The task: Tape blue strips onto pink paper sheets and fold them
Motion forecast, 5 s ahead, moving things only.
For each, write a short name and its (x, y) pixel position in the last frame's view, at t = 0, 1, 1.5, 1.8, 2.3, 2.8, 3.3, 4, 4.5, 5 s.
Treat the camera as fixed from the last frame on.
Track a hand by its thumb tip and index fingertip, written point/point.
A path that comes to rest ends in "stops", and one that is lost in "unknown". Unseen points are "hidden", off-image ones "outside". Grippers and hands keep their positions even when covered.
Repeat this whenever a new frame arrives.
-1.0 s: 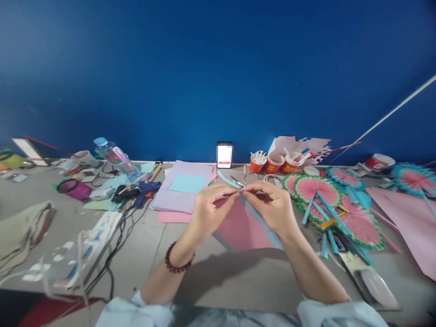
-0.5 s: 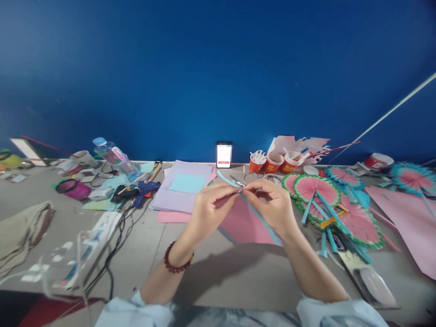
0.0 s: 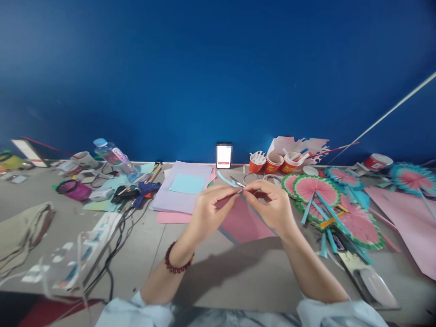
pink paper sheet with blue edge strips: (243, 218) (242, 212) (240, 206) (239, 212) (238, 211) (238, 215) (238, 215) (238, 218) (238, 218) (238, 213)
left hand: (238, 196)/(244, 193) (234, 192)/(232, 193) (238, 198)/(237, 201) (238, 193)/(236, 198) (238, 192)/(234, 198) (239, 197)/(236, 202) stops
right hand: (245, 192)/(243, 193) (247, 190)/(243, 189) (243, 196)/(240, 197) (241, 194)/(239, 193) (240, 196)/(239, 195) (240, 198)/(241, 198) (241, 199)/(237, 195) (241, 201)/(237, 198) (241, 201)/(238, 198) (240, 201)/(240, 202)

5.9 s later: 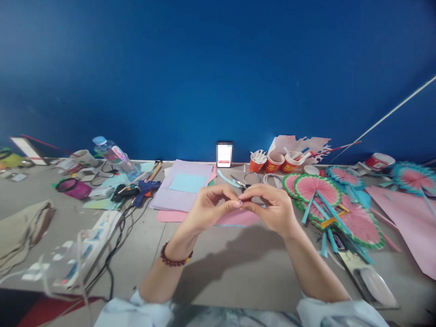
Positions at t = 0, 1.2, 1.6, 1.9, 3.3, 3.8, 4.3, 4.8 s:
pink paper sheet with blue edge strips: (240, 215) (241, 218) (242, 214) (248, 227) (246, 222) (243, 219) (239, 217) (238, 214)
left hand: (243, 204)/(238, 206) (239, 203)/(240, 206) (238, 201)/(243, 202) (239, 201)/(245, 204) (236, 195)/(240, 195) stops
right hand: (241, 203)/(238, 201) (242, 203)/(243, 204) (243, 200)/(243, 200) (246, 199)/(245, 201) (250, 194)/(249, 192) (246, 195)/(243, 196) stops

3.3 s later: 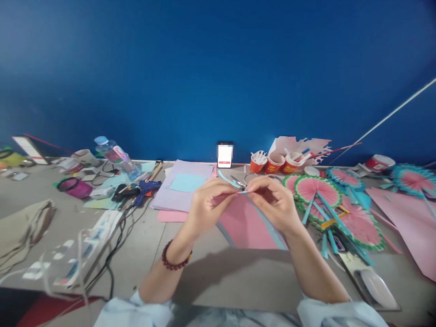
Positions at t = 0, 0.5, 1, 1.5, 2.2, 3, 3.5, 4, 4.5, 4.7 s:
pink paper sheet with blue edge strips: (247, 222) (243, 219) (239, 216) (238, 214) (239, 216) (237, 215) (239, 226) (240, 216) (239, 222) (237, 218)
left hand: (237, 194)/(241, 195) (239, 197)/(243, 195) (236, 196)/(239, 198) (238, 197)/(242, 196) (236, 196)/(240, 198) (230, 191)/(233, 195) (232, 195)/(236, 200) (230, 191)/(232, 195) (235, 194)/(237, 199) (236, 194)/(237, 195)
right hand: (251, 194)/(250, 192) (246, 195)/(243, 196) (244, 195)/(242, 195) (245, 194)/(242, 196) (243, 194)/(240, 194) (247, 186)/(245, 187) (239, 193)/(237, 195) (245, 188)/(244, 190) (244, 193)/(240, 193) (243, 192)/(241, 196)

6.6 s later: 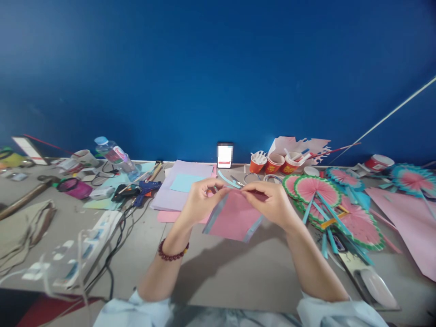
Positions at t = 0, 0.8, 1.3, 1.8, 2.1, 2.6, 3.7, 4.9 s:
pink paper sheet with blue edge strips: (233, 214) (228, 214) (229, 216) (231, 218) (230, 206) (228, 206) (229, 199) (231, 190)
left hand: (231, 189)/(229, 192) (221, 182)/(219, 187) (229, 188)/(228, 189) (225, 187)/(224, 188) (221, 186)/(221, 188) (223, 191)/(225, 188) (215, 179)/(213, 170) (213, 192)/(209, 197)
right hand: (246, 193)/(240, 195) (247, 192)/(243, 195) (245, 192)/(238, 190) (246, 191)/(240, 191) (250, 189)/(242, 189) (249, 191)/(241, 192) (255, 183)/(249, 180) (256, 175)/(258, 155)

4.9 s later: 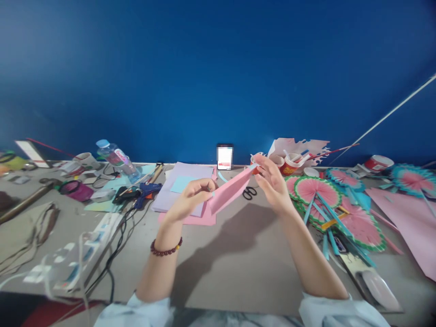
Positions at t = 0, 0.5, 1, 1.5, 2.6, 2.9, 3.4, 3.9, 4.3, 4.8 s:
pink paper sheet with blue edge strips: (230, 192) (240, 193) (238, 207) (238, 207) (239, 225) (238, 229) (239, 213) (236, 211) (236, 208) (234, 204)
left hand: (213, 194)/(208, 198) (213, 185)/(217, 180) (233, 196)/(240, 189) (234, 198)/(241, 197) (236, 193)/(242, 196) (238, 193)/(242, 198) (232, 193)/(234, 197) (233, 196)/(236, 200) (234, 195)/(238, 200) (229, 192)/(231, 193)
right hand: (255, 176)/(257, 157) (252, 180)/(250, 178) (246, 195)/(238, 195) (246, 195)/(241, 192) (242, 192)/(240, 190) (242, 191)/(240, 191) (248, 186)/(248, 186) (239, 194)/(239, 191) (238, 193)/(238, 194) (242, 188)/(245, 192)

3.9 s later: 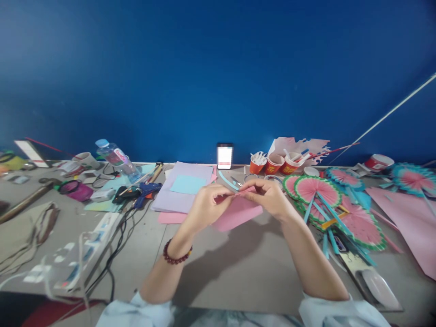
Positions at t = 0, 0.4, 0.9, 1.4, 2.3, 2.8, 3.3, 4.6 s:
left hand: (234, 196)/(237, 200) (236, 195)/(240, 200) (231, 192)/(233, 193) (230, 194)/(234, 198) (234, 195)/(237, 198) (230, 190)/(229, 194) (230, 191)/(230, 196) (231, 189)/(230, 175)

